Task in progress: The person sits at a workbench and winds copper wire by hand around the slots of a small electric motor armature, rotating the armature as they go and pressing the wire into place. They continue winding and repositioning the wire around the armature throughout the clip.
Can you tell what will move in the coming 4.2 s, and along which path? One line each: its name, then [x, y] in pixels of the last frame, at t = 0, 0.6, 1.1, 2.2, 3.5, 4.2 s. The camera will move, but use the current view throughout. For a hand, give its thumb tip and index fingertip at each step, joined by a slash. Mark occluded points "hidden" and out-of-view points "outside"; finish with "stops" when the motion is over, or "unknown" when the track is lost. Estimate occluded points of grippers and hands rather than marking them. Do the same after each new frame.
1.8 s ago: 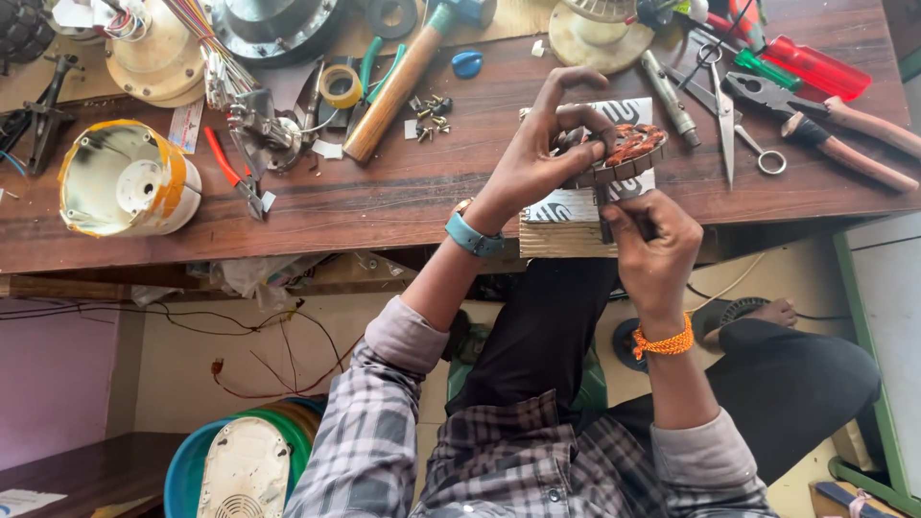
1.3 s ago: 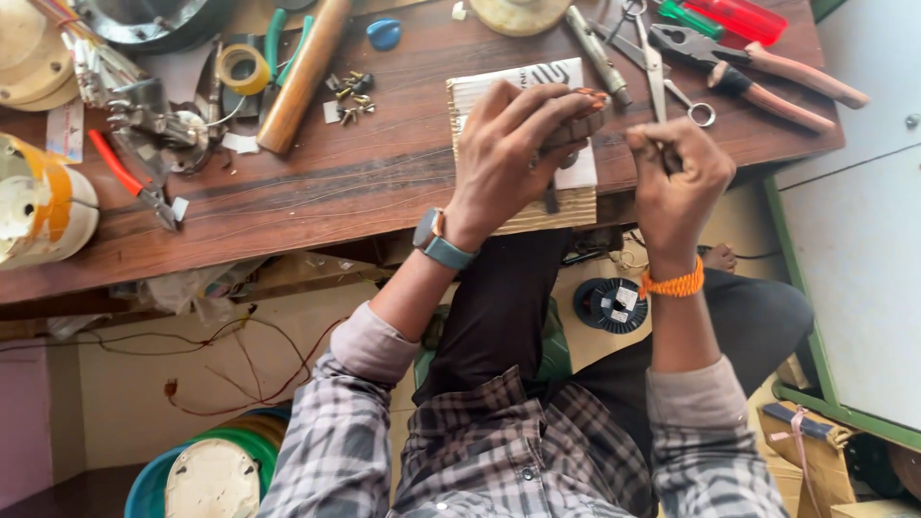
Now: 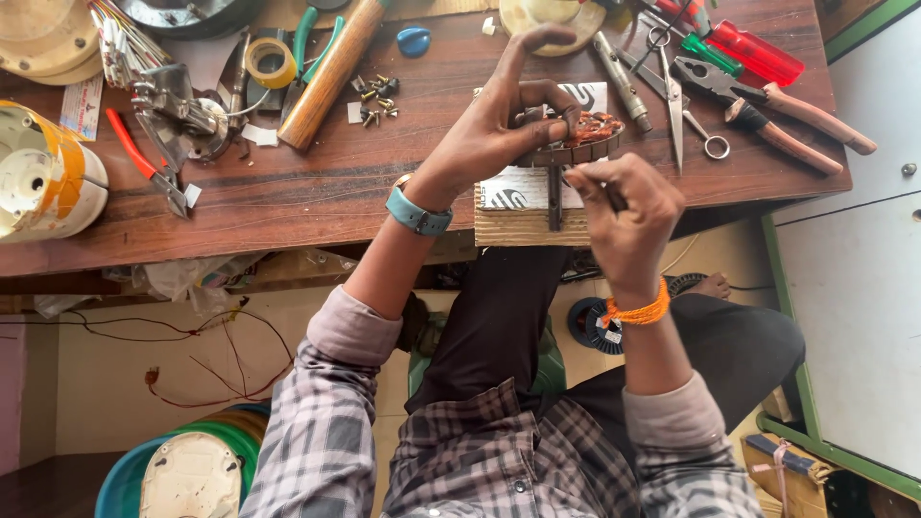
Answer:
thin copper wire strand: [570, 168] [643, 156] [597, 107] [609, 190] [578, 154] [557, 201]
left hand: [569, 133]/[564, 38] [587, 175]/[606, 127] [588, 164]/[560, 49] [593, 177]/[596, 130] [564, 142]/[550, 37] [574, 164]/[578, 103]
right hand: [570, 172]/[581, 176] [651, 158]/[659, 164] [597, 100]/[610, 97] [608, 190]/[614, 195] [577, 154]/[589, 153] [559, 202]/[562, 204]

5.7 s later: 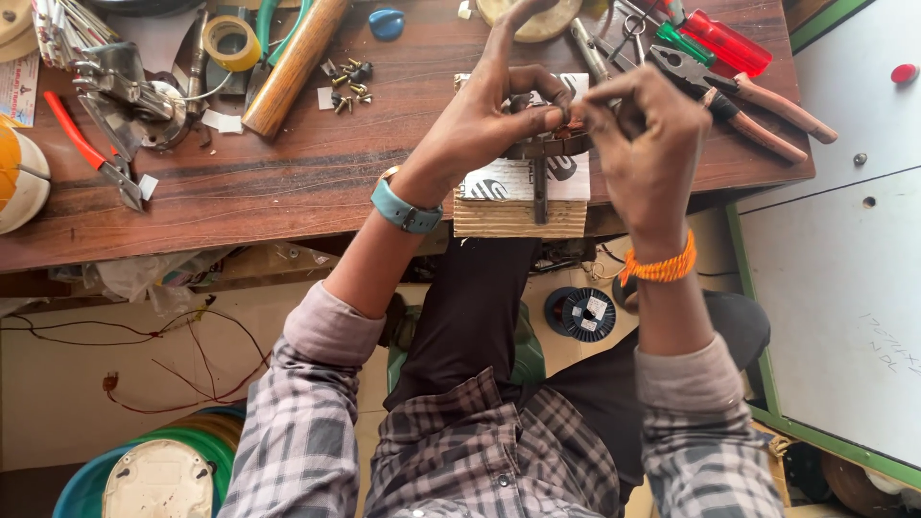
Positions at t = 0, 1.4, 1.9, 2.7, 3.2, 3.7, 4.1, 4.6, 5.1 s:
copper-wound motor armature: [544, 132] [581, 112] [565, 103] [580, 106] [592, 116] [588, 113] [573, 96] [568, 109] [563, 108]
thin copper wire strand: [577, 102] [609, 75] [581, 70] [558, 160] [645, 133] [628, 82] [592, 53] [578, 116] [539, 136]
left hand: [566, 121]/outside [592, 136]/[607, 83] [592, 88]/outside [582, 106]/[599, 59] [594, 133]/[605, 92] [590, 136]/[604, 85] [600, 78]/outside [577, 93]/outside [562, 95]/outside
right hand: [575, 96]/[593, 97] [612, 66]/[634, 69] [587, 63]/[602, 58] [559, 157]/[567, 160] [648, 134]/[662, 144] [632, 74]/[650, 82] [597, 52]/[607, 45] [578, 116]/[596, 112] [540, 137]/[551, 135]

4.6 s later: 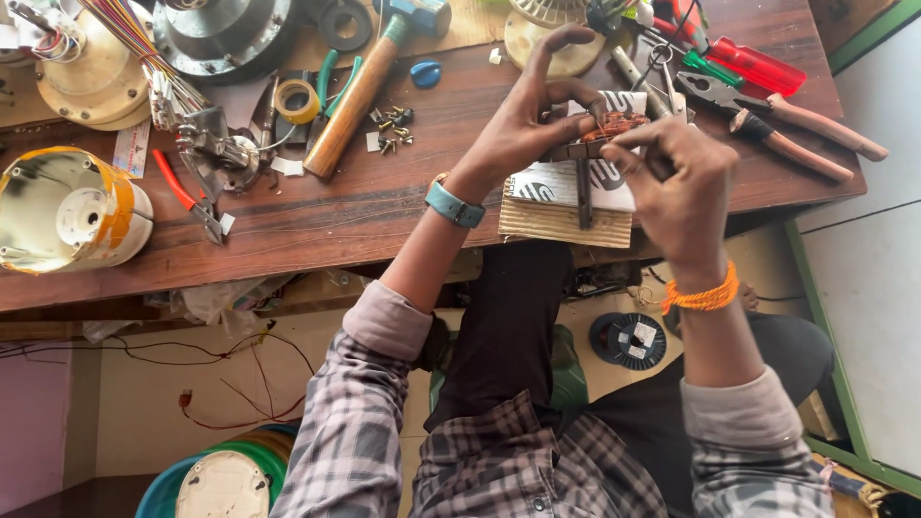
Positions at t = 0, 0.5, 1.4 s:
thin copper wire strand: [606, 145] [568, 167] [665, 166]
left hand: [603, 124]/[591, 22] [588, 127]/[573, 33] [614, 166]/[605, 133]
right hand: [606, 145]/[625, 141] [569, 168]/[579, 165] [665, 167]/[682, 173]

